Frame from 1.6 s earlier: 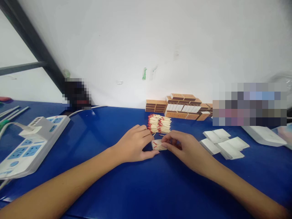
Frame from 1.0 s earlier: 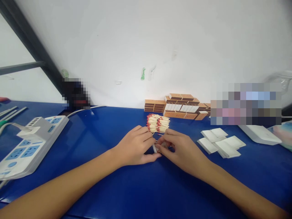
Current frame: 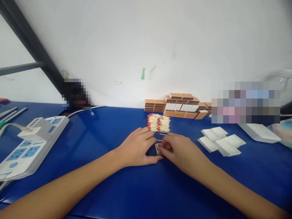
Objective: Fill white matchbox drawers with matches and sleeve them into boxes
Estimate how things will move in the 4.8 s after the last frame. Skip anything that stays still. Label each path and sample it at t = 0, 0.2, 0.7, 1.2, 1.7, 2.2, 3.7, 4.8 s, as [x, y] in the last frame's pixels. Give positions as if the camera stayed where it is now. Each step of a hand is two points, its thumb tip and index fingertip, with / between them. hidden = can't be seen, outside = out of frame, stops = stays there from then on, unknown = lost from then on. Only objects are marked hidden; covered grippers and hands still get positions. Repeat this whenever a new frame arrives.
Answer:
white matchbox drawer: [159, 149] [159, 149] [158, 149] [157, 144] [159, 142] [159, 143] [158, 143] [161, 145]
left hand: [163, 157]/[155, 146] [162, 155]/[155, 148] [161, 153]/[154, 147] [160, 148]/[154, 143] [162, 148]/[156, 142] [162, 149]/[155, 142] [159, 149]/[156, 140] [159, 150]/[155, 143]
right hand: [161, 147]/[163, 151] [162, 148]/[163, 151] [162, 147]/[164, 151] [159, 140]/[161, 143] [161, 135]/[161, 138] [163, 138]/[165, 141] [164, 143]/[161, 146] [169, 131]/[167, 132]

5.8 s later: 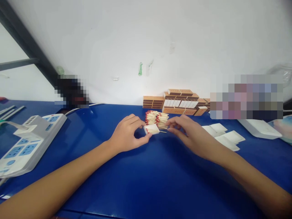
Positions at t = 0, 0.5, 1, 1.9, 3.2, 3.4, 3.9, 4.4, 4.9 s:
white matchbox drawer: [152, 129] [155, 134] [147, 121] [150, 127] [154, 141] [156, 141] stops
left hand: [151, 134]/[147, 129] [155, 139]/[151, 132] [145, 125]/[142, 121] [150, 132]/[146, 126] [155, 146]/[151, 139] stops
right hand: [169, 128]/[166, 129] [159, 130]/[159, 131] [161, 133]/[163, 136] [163, 126]/[165, 128] [160, 141]/[162, 145] [158, 138]/[160, 141] [162, 129]/[164, 130] [163, 131]/[167, 134] [166, 131]/[170, 135]

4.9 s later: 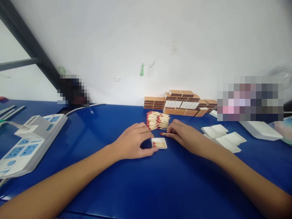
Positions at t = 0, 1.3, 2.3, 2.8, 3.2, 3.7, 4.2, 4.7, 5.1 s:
white matchbox drawer: [159, 143] [159, 144] [159, 144] [159, 144] [151, 126] [153, 129] [158, 140] [158, 142] [159, 144]
small bunch of red-tipped matches: [164, 134] [165, 135] [158, 144] hidden hidden hidden hidden hidden hidden
single red-tipped match: hidden hidden hidden hidden [150, 138] [161, 136] [167, 133] [158, 139] hidden
left hand: [158, 149]/[154, 141] [158, 151]/[154, 142] [158, 151]/[154, 142] [157, 151]/[154, 143] [148, 130]/[145, 125] [151, 134]/[148, 127] [156, 146]/[153, 139] [157, 147]/[155, 140] [157, 149]/[154, 141]
right hand: [167, 132]/[171, 136] [170, 132]/[172, 136] [163, 143]/[163, 143] [164, 140]/[165, 144] [153, 140]/[156, 137] [166, 136]/[166, 139] [168, 130]/[168, 133] [158, 139]/[160, 140] [166, 130]/[164, 128]

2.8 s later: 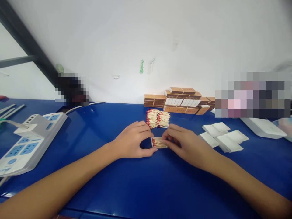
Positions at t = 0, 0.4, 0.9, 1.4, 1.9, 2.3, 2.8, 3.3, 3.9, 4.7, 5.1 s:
white matchbox drawer: [159, 142] [150, 124] [153, 127] [158, 139] [158, 140] [159, 142] [159, 141] [159, 141] [159, 141] [157, 139] [158, 139]
single red-tipped match: hidden [150, 136] [161, 135] [167, 131] [158, 137] hidden hidden hidden hidden hidden hidden
small bunch of red-tipped matches: hidden hidden hidden hidden hidden hidden hidden [163, 129] [163, 130] [158, 138] hidden
left hand: [157, 149]/[154, 141] [147, 128]/[145, 123] [151, 132]/[147, 126] [156, 144]/[153, 137] [157, 145]/[155, 138] [157, 147]/[154, 139] [158, 147]/[155, 140] [157, 147]/[154, 139] [158, 148]/[155, 140] [158, 145]/[154, 138] [158, 145]/[154, 138]
right hand: [164, 139]/[165, 142] [153, 138]/[156, 136] [166, 134]/[166, 137] [168, 128]/[168, 131] [158, 137]/[160, 138] [166, 128]/[164, 127] [166, 127]/[168, 129] [165, 129]/[168, 130] [167, 129]/[170, 131] [161, 137]/[163, 138] [167, 136]/[170, 141]

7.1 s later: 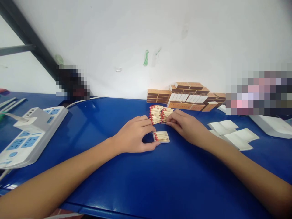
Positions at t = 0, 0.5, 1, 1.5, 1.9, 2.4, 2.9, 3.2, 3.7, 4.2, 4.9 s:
white matchbox drawer: [162, 137] [159, 135] [161, 137] [161, 138] [162, 138] [162, 138] [162, 139] [163, 138] [163, 138] [173, 127] [177, 127]
brown matchbox sleeve: hidden [221, 94] [221, 94] [221, 94] [221, 94] [223, 94] [240, 84] [179, 113] [166, 123] [157, 119] [161, 125]
small bunch of red-tipped matches: [165, 122] [159, 134] hidden hidden hidden hidden hidden hidden hidden hidden hidden
left hand: [160, 143]/[156, 135] [159, 141]/[155, 133] [160, 143]/[157, 135] [160, 143]/[156, 135] [159, 145]/[156, 135] [159, 145]/[156, 136] [159, 146]/[156, 136] [163, 140]/[160, 110] [160, 133]/[159, 119] [153, 126]/[153, 117] [156, 134]/[157, 120]
right hand: [169, 122]/[170, 125] [166, 136]/[166, 138] [167, 133]/[167, 136] [165, 134]/[166, 135] [217, 97]/[219, 99] [216, 98]/[222, 98] [236, 90]/[239, 89] [184, 110]/[185, 121] [174, 121]/[170, 132] [175, 133]/[173, 126] [180, 133]/[174, 124]

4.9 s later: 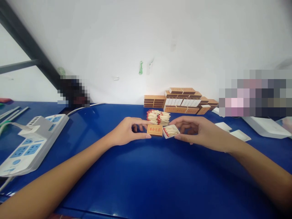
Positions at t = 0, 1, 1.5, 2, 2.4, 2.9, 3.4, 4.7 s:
white matchbox drawer: [171, 131] [170, 123] [163, 125] [155, 127] hidden hidden hidden hidden
brown matchbox sleeve: [155, 130] [158, 127] [157, 134] [162, 124] [156, 95] [160, 94] stops
white matchbox drawer: [210, 140] [210, 140] [210, 140] [210, 140] [210, 140] [210, 140] [210, 140] [150, 140]
left hand: [152, 138]/[153, 125] [153, 133]/[153, 120] [158, 146]/[156, 126] [162, 133]/[160, 121] [152, 99]/[153, 94] [155, 97]/[153, 91] [148, 129]/[146, 127] [148, 147]/[154, 130]
right hand: [174, 136]/[170, 128] [171, 127]/[167, 119] [160, 137]/[150, 129] [167, 129]/[165, 120] [202, 104]/[199, 103] [210, 107]/[209, 104] [202, 123]/[214, 127] [164, 125]/[166, 125]

